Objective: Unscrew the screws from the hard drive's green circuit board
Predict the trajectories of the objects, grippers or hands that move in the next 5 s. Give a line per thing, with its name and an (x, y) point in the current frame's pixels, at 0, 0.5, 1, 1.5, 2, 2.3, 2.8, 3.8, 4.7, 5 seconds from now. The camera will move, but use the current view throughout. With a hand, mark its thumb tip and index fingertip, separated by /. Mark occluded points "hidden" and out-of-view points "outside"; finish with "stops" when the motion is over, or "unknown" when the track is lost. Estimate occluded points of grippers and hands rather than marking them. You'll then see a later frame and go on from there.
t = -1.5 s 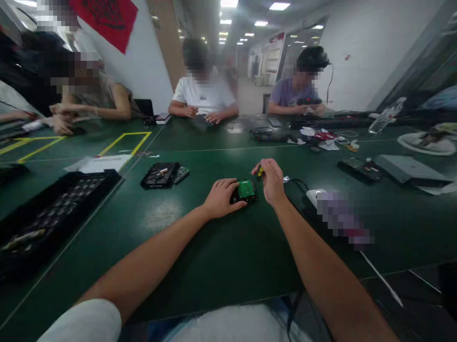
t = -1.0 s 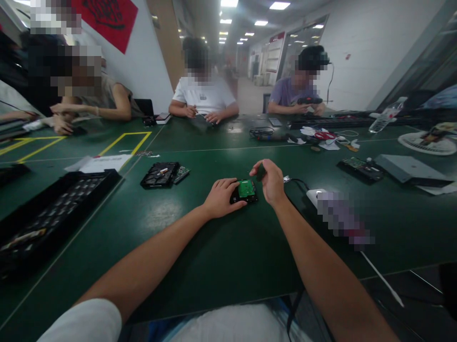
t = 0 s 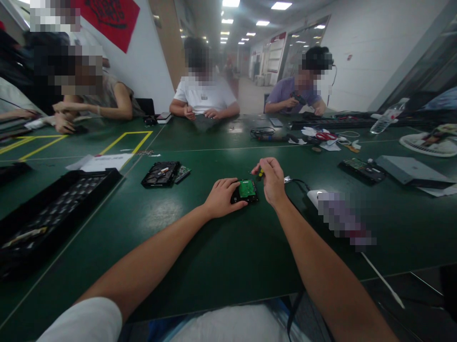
right hand: (262, 160)/(261, 165) (260, 160)/(262, 166) (261, 160)/(261, 167) (269, 157)/(256, 164) (264, 159)/(260, 166) (272, 157)/(260, 167) (274, 158)/(259, 167) (262, 161)/(255, 170) (257, 173)/(260, 172) (253, 173)/(255, 172)

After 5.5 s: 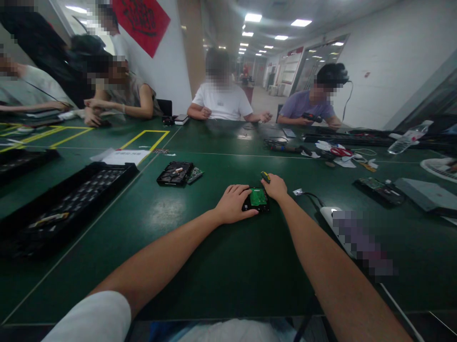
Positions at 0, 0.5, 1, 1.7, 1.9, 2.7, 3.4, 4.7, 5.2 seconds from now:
hard drive with green circuit board: (256, 199) (256, 201) (256, 209) (252, 210) (253, 208) (250, 209) stops
yellow and black screwdriver: (266, 178) (270, 181) (275, 189) (271, 192) (268, 192) (258, 200) (276, 180) (270, 184) (273, 182)
left hand: (257, 212)/(254, 191) (258, 217)/(254, 191) (245, 224)/(260, 193) (261, 235)/(245, 200) (259, 230)/(248, 197) (257, 230)/(250, 203) (255, 229)/(257, 203) (255, 231)/(259, 210) (254, 228)/(260, 214)
right hand: (262, 180)/(265, 179) (266, 183)/(267, 183) (269, 193)/(268, 194) (266, 197)/(266, 199) (262, 194)/(263, 195) (257, 203)/(258, 204) (271, 181)/(277, 164) (262, 186)/(271, 173) (265, 184)/(276, 172)

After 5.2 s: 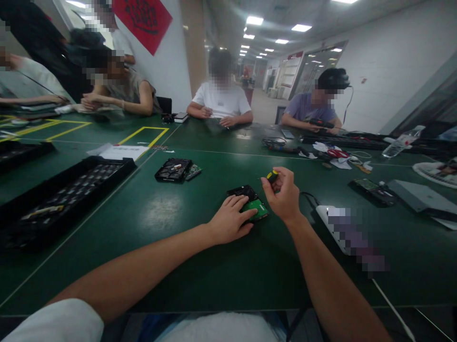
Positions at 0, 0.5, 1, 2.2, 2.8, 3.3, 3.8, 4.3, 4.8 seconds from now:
left hand: (251, 224)/(257, 210) (244, 222)/(256, 211) (244, 220)/(256, 211) (247, 217)/(256, 209) stops
right hand: (264, 180)/(274, 168) (263, 181)/(273, 171) (263, 181)/(273, 172) (262, 180)/(268, 170) (266, 179)/(264, 165) (264, 180)/(271, 167) (267, 179)/(266, 166) stops

